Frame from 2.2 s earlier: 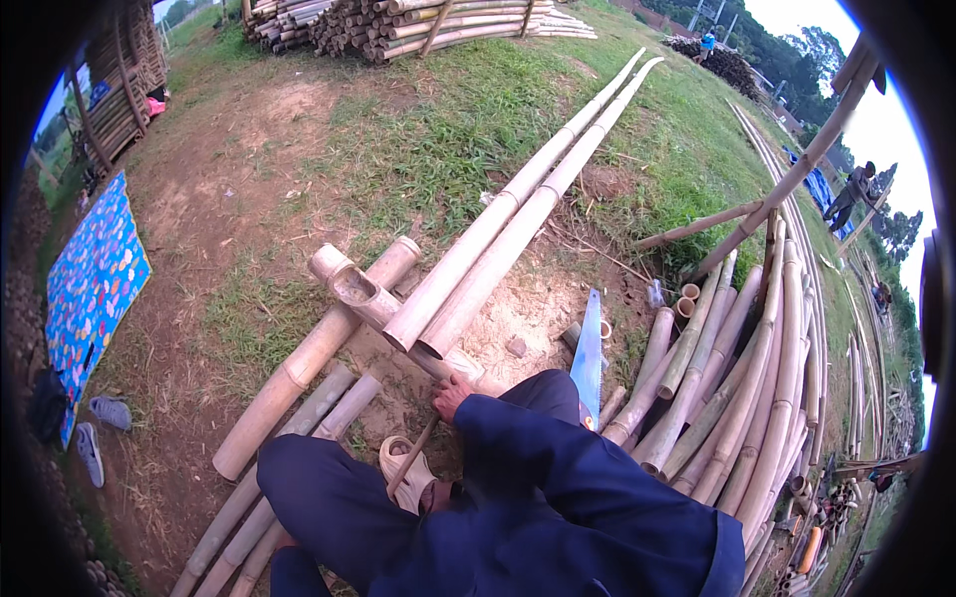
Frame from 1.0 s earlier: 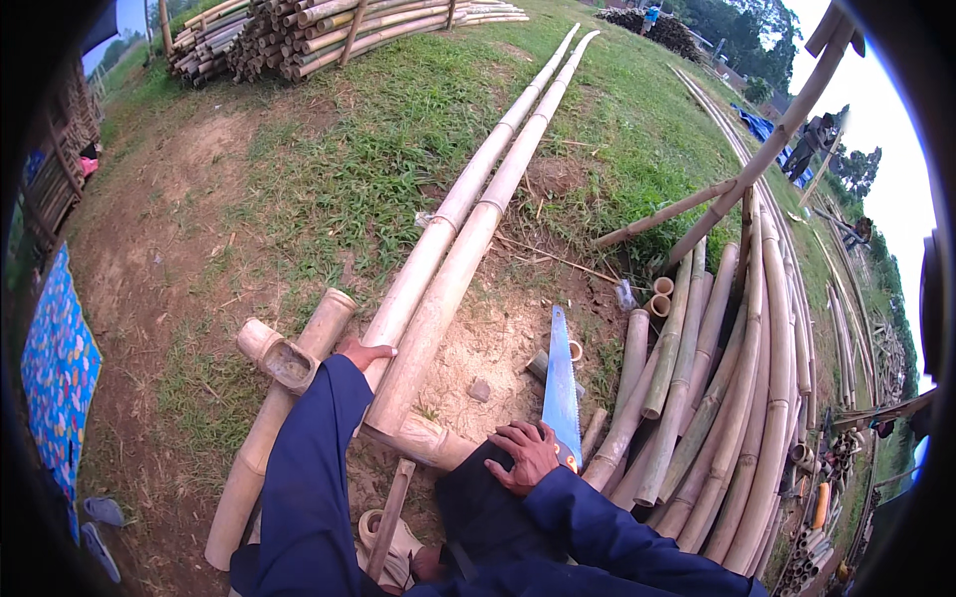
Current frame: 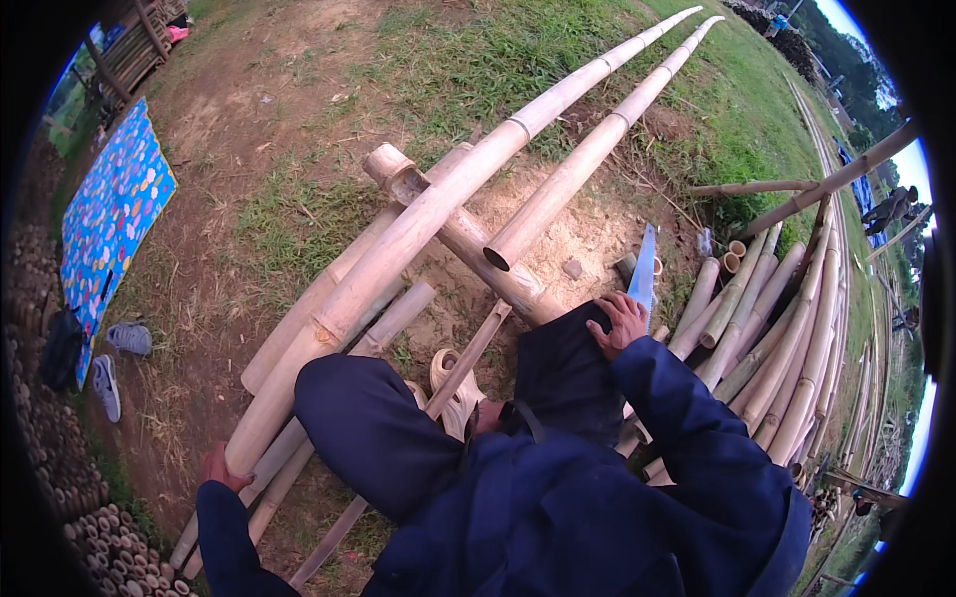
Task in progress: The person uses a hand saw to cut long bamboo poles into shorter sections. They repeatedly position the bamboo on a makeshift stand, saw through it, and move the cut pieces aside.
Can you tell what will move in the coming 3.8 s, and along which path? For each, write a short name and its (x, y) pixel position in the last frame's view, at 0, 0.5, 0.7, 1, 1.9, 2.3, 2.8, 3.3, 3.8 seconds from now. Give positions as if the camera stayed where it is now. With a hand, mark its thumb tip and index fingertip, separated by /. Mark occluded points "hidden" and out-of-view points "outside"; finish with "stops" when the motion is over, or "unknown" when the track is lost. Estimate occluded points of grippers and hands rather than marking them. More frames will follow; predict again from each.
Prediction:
long bamboo pole: (445, 197) (445, 215) (445, 215) (485, 176) (413, 219) (335, 298) (396, 216) (456, 158) (491, 136)
left hand: (254, 478)/(227, 444) (222, 456)/(204, 413) (294, 286)/(286, 263) (450, 236)/(415, 198) (375, 289)/(354, 255) (294, 397)/(277, 350) (251, 450)/(235, 416) (235, 360)/(211, 321) (339, 244)/(338, 223)
right hand: (591, 326)/(599, 302) (582, 319)/(589, 294) (578, 319)/(588, 295) (578, 319)/(587, 296) (586, 319)/(595, 294) (594, 310)/(601, 285) (592, 318)/(598, 285) (573, 317)/(586, 286) (568, 318)/(580, 295)

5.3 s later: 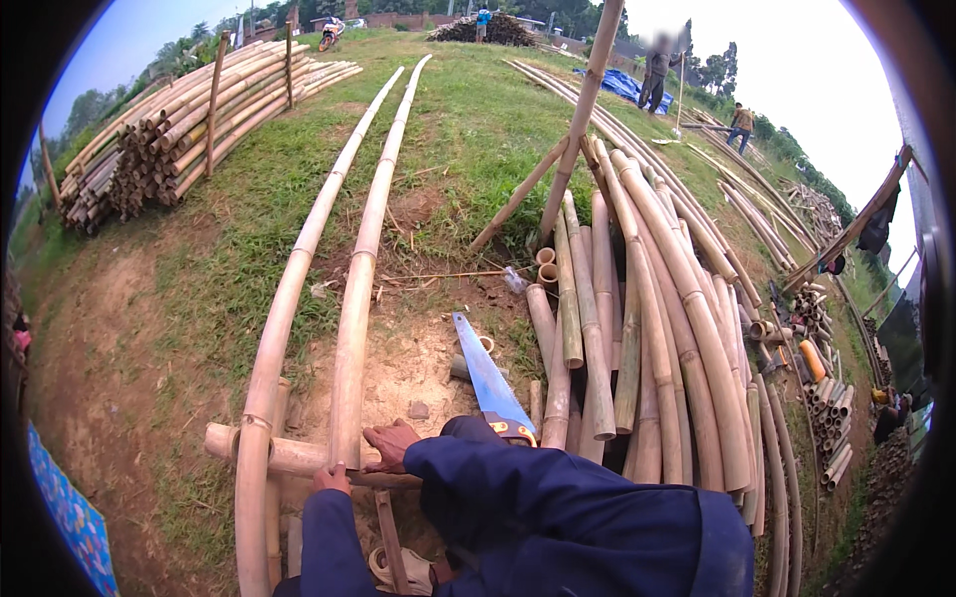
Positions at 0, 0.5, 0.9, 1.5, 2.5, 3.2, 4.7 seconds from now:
thin bamboo measuring stick: (391, 549) (391, 549) (391, 549) (404, 565) (344, 553) outside hidden
left hand: (339, 461)/(338, 471) (341, 463)/(345, 471) (348, 463)/(352, 471) (394, 525)/(375, 519) (338, 555)/(327, 555) (318, 568)/(312, 570) unknown
right hand: (365, 472)/(374, 439) (361, 477)/(369, 454) (362, 472)/(368, 457) (434, 525)/(431, 515) (415, 564)/(402, 551) (313, 571)/(294, 560) (266, 441)/(260, 445)

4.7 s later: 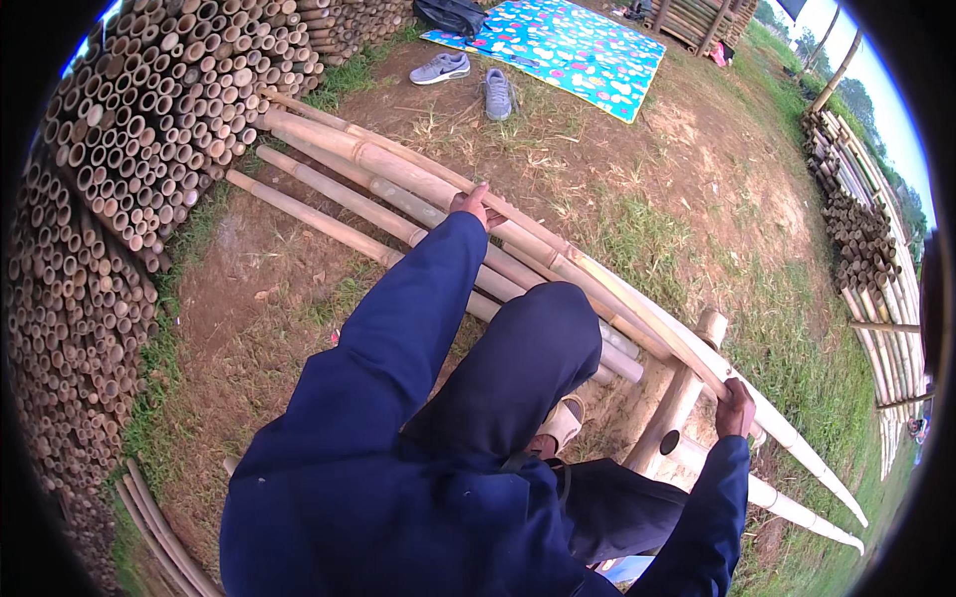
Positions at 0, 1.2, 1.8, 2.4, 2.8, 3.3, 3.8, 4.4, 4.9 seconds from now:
long bamboo pole: (672, 337) (672, 337) (672, 337) (672, 337) (672, 337) (672, 337) (686, 347) (703, 358) (711, 366)
thin bamboo measuring stick: (500, 206) (558, 236) (557, 234) (497, 217) (498, 212) (509, 198) (581, 252) (585, 259) (590, 257)
hand saw with orange handle: (627, 569) (627, 569) (627, 569) (627, 569) (627, 569) (627, 569) (627, 569) (621, 568) (647, 590)
left hand: (474, 180)/(476, 188) (493, 201)/(472, 175) (604, 322)/(623, 287) (614, 323)/(619, 309) (573, 300)/(583, 281) (570, 291)/(587, 268) (566, 284)/(579, 265) (578, 283)/(578, 256) (595, 281)/(585, 259)
right hand: (724, 390)/(724, 384) (671, 348)/(678, 329) (660, 347)/(670, 320) (671, 362)/(680, 327) (640, 343)/(648, 306) (636, 336)/(652, 291) (661, 562)/(674, 565) (566, 560)/(575, 562) outside

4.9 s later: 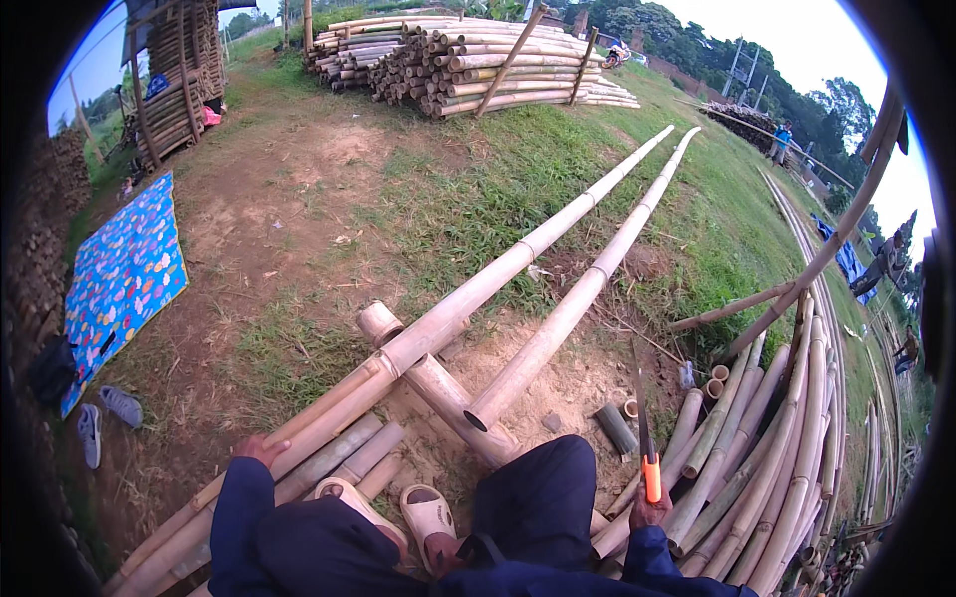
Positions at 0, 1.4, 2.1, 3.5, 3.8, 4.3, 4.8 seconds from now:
long bamboo pole: (411, 343) (392, 357) (395, 350) (373, 369) stops
thin bamboo measuring stick: (261, 445) (255, 455) (252, 450) (245, 422) stops
hand saw with orange handle: (647, 440) (432, 416) (395, 376) (446, 425) (386, 368) (449, 431) (443, 427)
left hand: (288, 444)/(268, 438) (292, 469)/(265, 450) (287, 461)/(267, 449) (315, 450)/(289, 421) stops
right hand: (642, 484)/(645, 484) (461, 461)/(460, 452) (424, 420)/(426, 417) (472, 471)/(465, 457) (415, 417)/(421, 420) (478, 479)/(472, 465) (473, 475)/(471, 467)

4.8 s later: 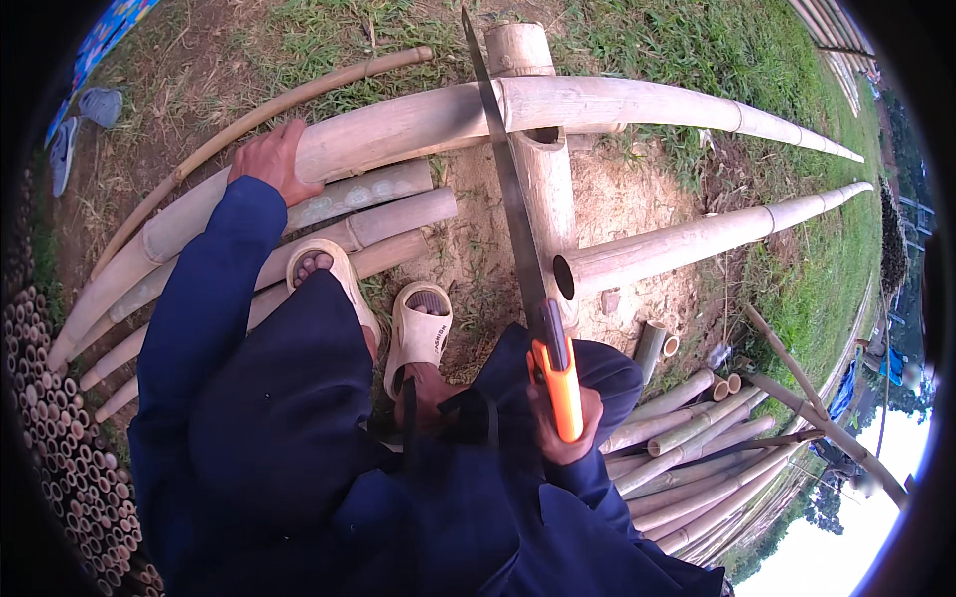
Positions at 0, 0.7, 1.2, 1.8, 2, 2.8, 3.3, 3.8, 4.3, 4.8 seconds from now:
hand saw with orange handle: (530, 269) (507, 142) (510, 136) (516, 130) (511, 126) (511, 153) (507, 129) (514, 164) (514, 162) (505, 136)
left hand: (311, 183)/(299, 125) (308, 175)/(299, 118) (312, 181)/(302, 124) (316, 159)/(303, 115) (237, 121)/(223, 112) (319, 129)/(292, 125) stops
right hand: (530, 376)/(532, 360) (507, 267)/(511, 275) (509, 256)/(513, 265) (512, 221)/(515, 220) (505, 221)/(509, 221) (509, 262)/(512, 254) (506, 247)/(511, 248) (516, 280)/(519, 280) (512, 276)/(519, 285) (508, 251)/(514, 249)

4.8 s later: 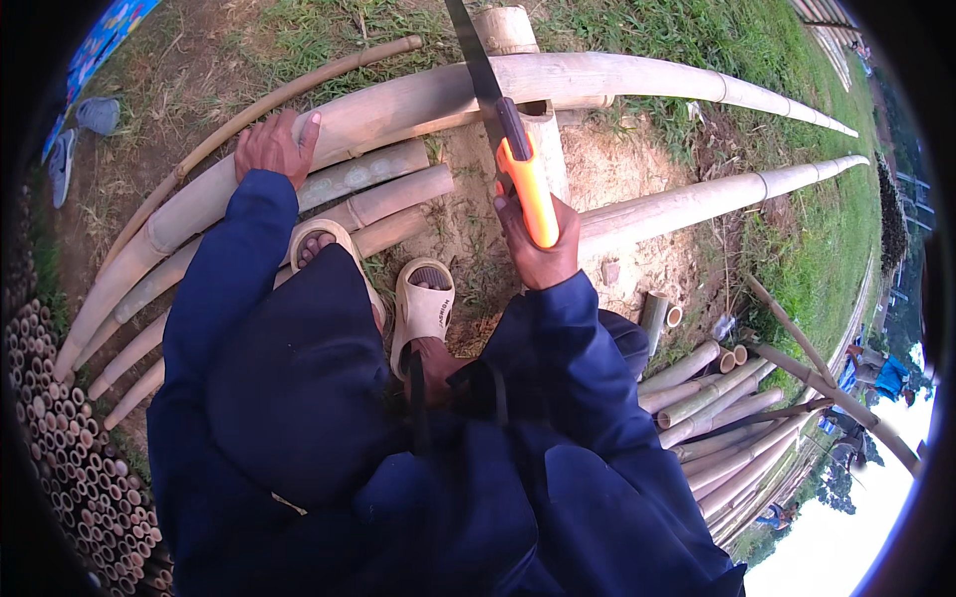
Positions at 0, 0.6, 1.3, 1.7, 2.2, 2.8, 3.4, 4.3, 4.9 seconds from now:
hand saw with orange handle: (496, 112) (521, 214) (526, 200) (532, 255) (535, 262) (532, 252) (518, 158) (523, 242) (507, 107)
right hand: (506, 218)/(511, 217) (528, 315)/(531, 300) (536, 293)/(537, 274) (543, 358)/(546, 333) (549, 364)/(552, 341) (542, 346)/(548, 317) (530, 256)/(530, 250) (525, 333)/(534, 302) (533, 211)/(533, 212)

